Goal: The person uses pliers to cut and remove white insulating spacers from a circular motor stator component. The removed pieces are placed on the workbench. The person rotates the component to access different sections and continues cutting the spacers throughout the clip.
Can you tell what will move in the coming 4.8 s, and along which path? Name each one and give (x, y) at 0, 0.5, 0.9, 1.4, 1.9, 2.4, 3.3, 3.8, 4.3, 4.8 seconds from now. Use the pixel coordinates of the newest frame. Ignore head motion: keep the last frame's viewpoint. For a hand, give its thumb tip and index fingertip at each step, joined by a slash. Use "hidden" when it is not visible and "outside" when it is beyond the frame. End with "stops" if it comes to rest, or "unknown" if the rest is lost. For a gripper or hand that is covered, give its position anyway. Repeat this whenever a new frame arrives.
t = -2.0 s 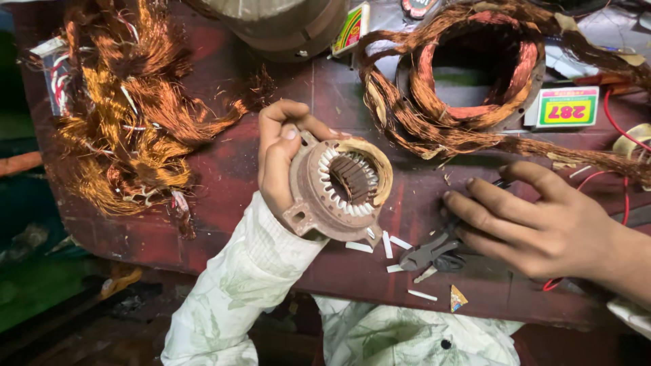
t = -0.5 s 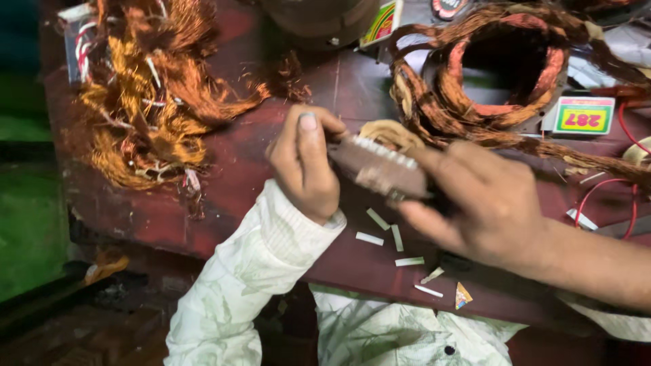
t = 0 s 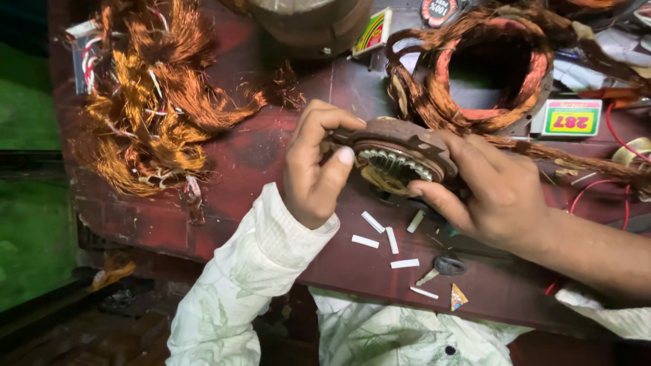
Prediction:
circular motor stator with white spacers: (397, 155) (399, 154) (400, 156) (394, 169) (370, 182) (359, 179) (371, 186) (369, 182) (378, 188) (378, 195)
left hand: (348, 150)/(353, 129) (369, 166)/(359, 119) (365, 168)/(356, 113) (386, 169)/(362, 118) (385, 159)/(368, 109) (378, 158)/(367, 109) (397, 164)/(381, 126) (397, 170)/(388, 112) (401, 173)/(396, 135) (403, 185)/(400, 135)
right hand: (414, 186)/(432, 130) (415, 186)/(435, 128) (417, 188)/(436, 129) (407, 224)/(430, 151) (436, 215)/(406, 182) (423, 214)/(389, 177) (437, 210)/(407, 181) (432, 183)/(404, 166) (439, 191)/(415, 172) (428, 218)/(412, 186)

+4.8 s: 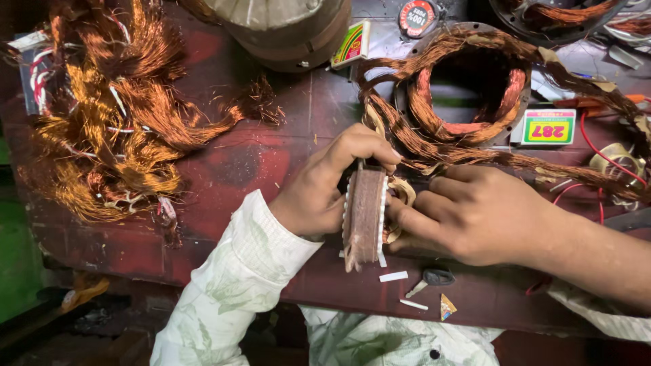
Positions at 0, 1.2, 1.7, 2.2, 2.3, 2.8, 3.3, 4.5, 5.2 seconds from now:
circular motor stator with white spacers: (367, 216) (367, 196) (366, 195) (362, 191) (361, 191) (371, 200) (359, 208) (353, 220) (358, 216)
long looped hank of copper wire: (490, 158) (490, 158) (490, 158) (490, 158) (490, 158) (490, 158) (546, 171) (502, 166) (535, 176)
left hand: (392, 203)/(388, 155) (393, 196)/(390, 128) (391, 186)/(390, 134) (386, 180)/(386, 130) (383, 174)/(384, 128) (383, 169)/(391, 142) (389, 194)/(389, 169) (386, 220)/(386, 191) (390, 205)/(386, 179)
right hand: (417, 233)/(399, 202) (422, 221)/(392, 195) (397, 239)/(396, 198) (388, 233)/(397, 201) (385, 235)/(399, 200) (406, 189)/(418, 151) (411, 198)/(410, 172) (441, 199)/(427, 187) (407, 210)/(408, 193)

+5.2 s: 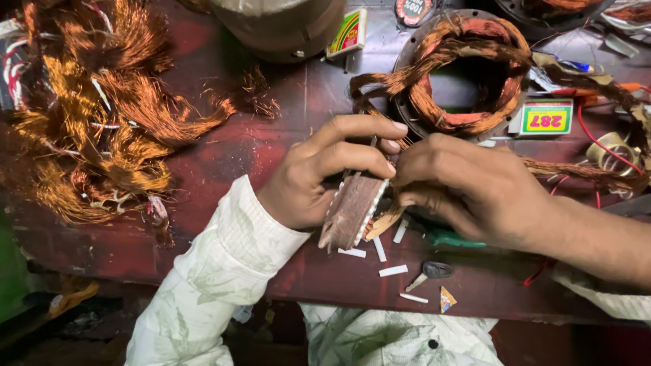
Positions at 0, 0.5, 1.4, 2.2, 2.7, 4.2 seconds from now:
circular motor stator with white spacers: (356, 208) (365, 208) (352, 202) (348, 188) (349, 183) (341, 182)
long looped hank of copper wire: (529, 166) (548, 167) (526, 154) stops
left hand: (388, 197)/(385, 170) (386, 193)/(378, 162) (366, 174)/(354, 144) (360, 161)/(339, 126) (359, 158)/(339, 124) (347, 153)/(345, 105)
right hand: (404, 202)/(406, 184) (414, 189)/(414, 175) (412, 190)/(395, 163) (417, 202)/(397, 187) (425, 209)/(386, 197) (418, 193)/(394, 166)

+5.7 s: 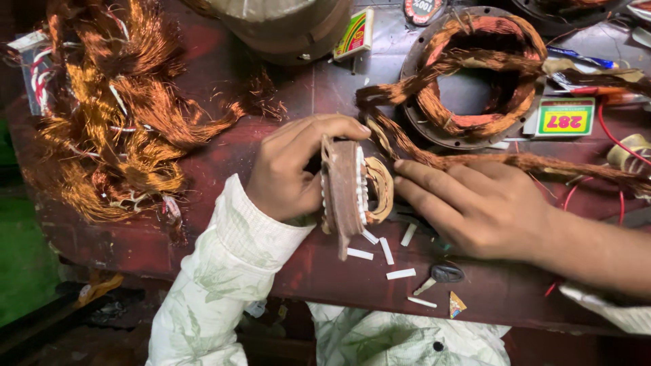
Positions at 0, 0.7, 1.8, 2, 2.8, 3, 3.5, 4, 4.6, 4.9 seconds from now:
green-handled cutting pliers: (433, 230) (445, 232) (429, 180) (426, 181) (421, 181) (419, 182) (420, 183) (417, 181) (416, 184) (424, 183)
left hand: (348, 155)/(354, 130) (355, 174)/(355, 122) (355, 170)/(369, 141) (350, 169)/(368, 142) (350, 168)/(364, 145) (347, 170)/(363, 146) (357, 175)/(362, 146) (364, 194)/(363, 149) (367, 198)/(369, 151) (370, 199)/(373, 149)
right hand: (435, 208)/(407, 175) (466, 273)/(469, 237) (480, 205)/(476, 167) (456, 221)/(475, 168) (469, 188)/(464, 154) (468, 182)/(465, 151) (466, 181)/(470, 159) (453, 187)/(453, 173) (472, 193)/(461, 154) (474, 197)/(468, 156)

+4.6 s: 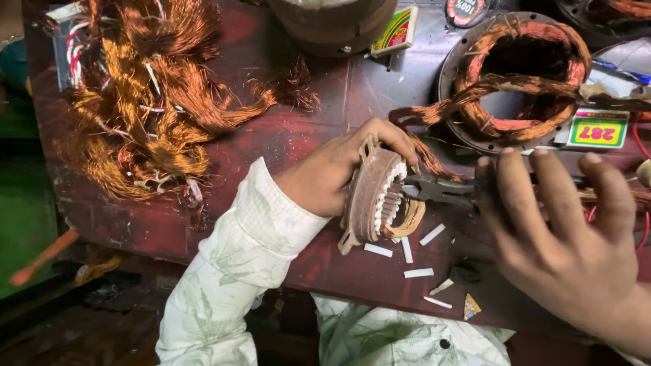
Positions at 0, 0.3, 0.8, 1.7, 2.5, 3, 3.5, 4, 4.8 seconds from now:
circular motor stator with white spacers: (376, 195) (380, 194) (382, 195) (378, 197) (384, 207) (384, 185) (398, 188) (442, 190) (449, 197)
green-handled cutting pliers: (454, 191) (460, 192) (464, 194) (452, 197) (472, 185) (505, 201) (484, 253) (557, 204) (591, 196)
left hand: (398, 201)/(407, 154) (401, 203)/(412, 153) (398, 203)/(412, 151) (400, 198)/(408, 158) (401, 180)/(382, 157) (372, 156)/(349, 146) (386, 169)/(353, 145) (430, 234)/(397, 161) (427, 249)/(417, 176)
right hand: (507, 205)/(499, 164) (509, 209)/(505, 168) (505, 216)/(515, 179) (495, 205)/(490, 183) (492, 188)/(507, 179) (486, 207)/(502, 176) (452, 240)/(486, 221) (504, 190)/(520, 170) (509, 188)/(527, 178)

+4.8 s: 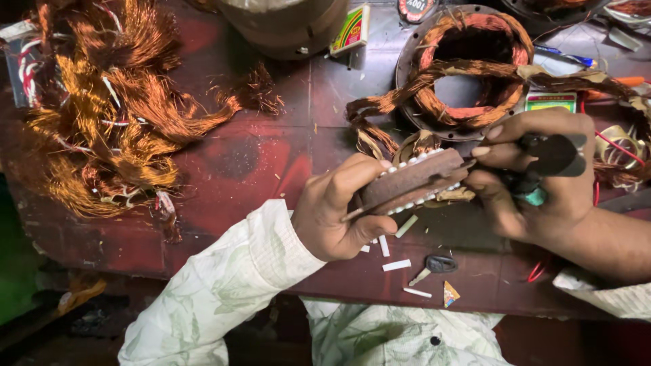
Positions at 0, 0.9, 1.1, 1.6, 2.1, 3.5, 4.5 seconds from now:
circular motor stator with white spacers: (414, 183) (409, 202) (406, 197) (391, 184) (398, 188) (383, 183) (383, 188)
green-handled cutting pliers: (544, 168) (497, 188) (494, 173) (510, 285) (444, 272) (446, 204) (445, 203)
left hand: (397, 235)/(379, 165) (415, 241)/(379, 189) (407, 236)/(372, 187) (393, 207)/(351, 180) (393, 215)/(355, 186) (402, 220)/(347, 197) (405, 220)/(356, 203)
right hand: (472, 169)/(485, 157) (462, 181)/(469, 165) (468, 177)/(459, 155) (490, 239)/(495, 233) (471, 263)/(460, 243) (481, 221)/(476, 197) (485, 228)/(473, 190)

